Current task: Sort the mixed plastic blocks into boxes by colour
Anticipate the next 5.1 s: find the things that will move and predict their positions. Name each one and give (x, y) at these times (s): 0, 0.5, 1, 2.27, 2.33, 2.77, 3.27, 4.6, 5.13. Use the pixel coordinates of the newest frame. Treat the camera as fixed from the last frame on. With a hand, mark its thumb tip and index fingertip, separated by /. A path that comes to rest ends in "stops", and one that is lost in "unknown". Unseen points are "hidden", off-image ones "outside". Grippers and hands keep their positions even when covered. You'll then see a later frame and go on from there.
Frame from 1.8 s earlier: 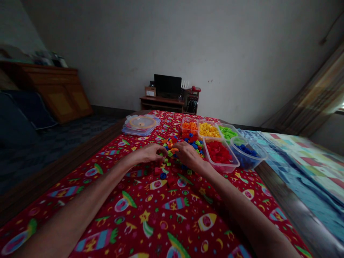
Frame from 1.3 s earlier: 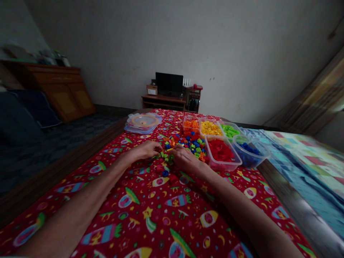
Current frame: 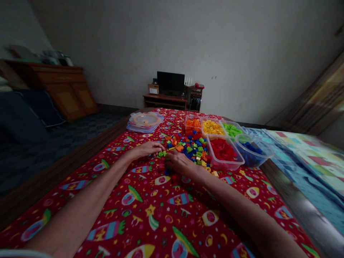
small bunch of green blocks: (161, 154) (161, 154) (165, 155) (182, 151) (183, 151) hidden hidden hidden hidden
left hand: (164, 150)/(164, 152) (163, 150)/(163, 152) (164, 158)/(167, 152) (172, 137)/(173, 138) (170, 139)/(171, 139) (172, 150)/(173, 144) (172, 149)/(173, 145) (175, 148)/(179, 143) (177, 143)/(175, 129)
right hand: (169, 161)/(168, 162) (179, 153)/(176, 153) (227, 120)/(227, 119) unknown

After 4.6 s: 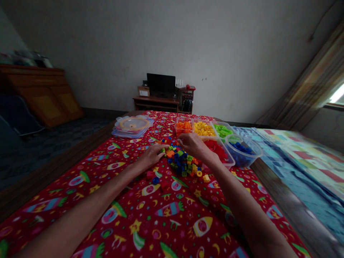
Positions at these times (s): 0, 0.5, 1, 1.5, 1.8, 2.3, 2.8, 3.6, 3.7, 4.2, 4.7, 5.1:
green plastic block: (163, 150) (163, 146) (196, 133) (224, 123) hidden hidden hidden hidden hidden hidden hidden hidden
left hand: (165, 153)/(170, 147) (167, 148)/(165, 133) (172, 153)/(175, 138) (169, 153)/(174, 151) (169, 157)/(173, 155) (171, 149)/(169, 142) (162, 149)/(167, 147) (165, 140)/(167, 136) (169, 138)/(172, 138) (186, 136)/(188, 139) (182, 149)/(185, 151) (170, 145)/(171, 150)
right hand: (180, 141)/(180, 147) (179, 144)/(177, 147) (177, 150)/(179, 154) (221, 120)/(223, 120) (199, 132)/(197, 135) (173, 155)/(171, 154) (177, 155)/(179, 155) (190, 132)/(190, 138) (194, 131)/(193, 137) (194, 132)/(193, 137) (192, 135)/(191, 139) (183, 153)/(175, 152)

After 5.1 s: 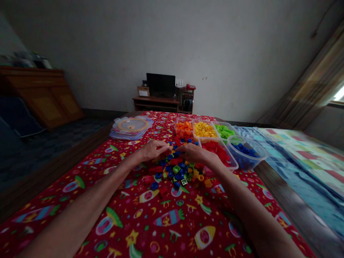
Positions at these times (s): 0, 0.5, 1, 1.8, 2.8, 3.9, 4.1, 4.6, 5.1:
red plastic block: hidden hidden (183, 144) (212, 140) hidden hidden hidden hidden hidden
blue plastic block: hidden hidden hidden hidden (176, 149) (178, 145) (194, 134) hidden hidden
left hand: (169, 148)/(171, 153) (168, 159)/(172, 157) (174, 153)/(175, 151) (173, 150)/(173, 152) (177, 151)/(175, 150) (177, 146)/(174, 141) (176, 146)/(175, 144) (172, 161)/(177, 160) (163, 160)/(171, 159)
right hand: (183, 156)/(175, 154) (182, 158)/(177, 157) (186, 147)/(179, 146) (212, 139)/(209, 139) (181, 152)/(179, 150) (177, 150)/(172, 147) (193, 138)/(189, 136) (236, 128)/(233, 125) (185, 157)/(179, 156)

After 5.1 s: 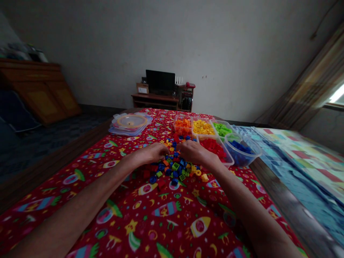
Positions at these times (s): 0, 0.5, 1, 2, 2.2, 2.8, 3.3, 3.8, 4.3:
blue plastic block: hidden hidden (175, 146) (237, 132) hidden hidden hidden hidden hidden
blue plastic block: hidden hidden hidden hidden (172, 154) (171, 140) (185, 141) (177, 147) (219, 123)
left hand: (162, 156)/(169, 155) (166, 157)/(167, 160) (174, 145)/(171, 149) (172, 156)/(178, 154) (171, 157)/(176, 154) (179, 144)/(177, 139) (167, 157)/(171, 158) (175, 149)/(172, 143) (177, 160)/(178, 157)
right hand: (183, 153)/(177, 152) (183, 156)/(177, 156) (177, 149)/(174, 148) (239, 132)/(237, 132) (237, 129)/(235, 129) (176, 149)/(174, 149) (187, 143)/(183, 143) (177, 153)/(175, 148) (218, 126)/(216, 122)

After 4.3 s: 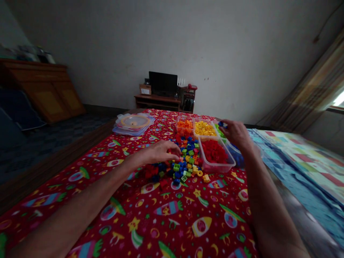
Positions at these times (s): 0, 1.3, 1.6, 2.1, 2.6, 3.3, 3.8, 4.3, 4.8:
blue plastic block: hidden (175, 144) (178, 143) (226, 126) hidden hidden hidden hidden hidden
thin yellow plastic piece: hidden hidden hidden hidden (229, 128) (213, 131) (208, 134) (204, 136) hidden
left hand: (179, 160)/(180, 158) (178, 150)/(175, 153) (178, 145)/(176, 149) (172, 154)/(172, 156) (200, 193)/(205, 187) (203, 185)/(206, 181) (180, 167)/(183, 165) (161, 182)/(162, 156) (186, 151)/(186, 139)
right hand: (220, 128)/(218, 124) (176, 151)/(172, 146) (180, 147)/(176, 143) (227, 129)/(224, 124) (226, 129)/(224, 127) (213, 133)/(211, 131) (208, 136)/(206, 136) (205, 137)/(204, 139) (199, 141)/(197, 144)

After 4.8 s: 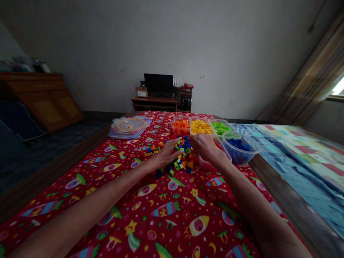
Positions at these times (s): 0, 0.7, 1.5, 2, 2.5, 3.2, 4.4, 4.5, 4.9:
green plastic block: hidden hidden hidden hidden (175, 146) (176, 145) (190, 138) hidden hidden
left hand: (182, 151)/(182, 139) (168, 151)/(174, 147) (174, 154)/(175, 155) (169, 151)/(171, 149) (174, 154)/(175, 153) (175, 150)/(173, 152) (173, 157)/(174, 155) (177, 160)/(178, 158) (183, 163)/(185, 161)
right hand: (194, 140)/(193, 143) (177, 161)/(174, 157) (187, 151)/(183, 152) (179, 159)/(177, 157) (179, 154)/(179, 152) (178, 152)/(180, 150) (194, 139)/(186, 140) (190, 140)/(185, 141) (188, 141)/(186, 143)

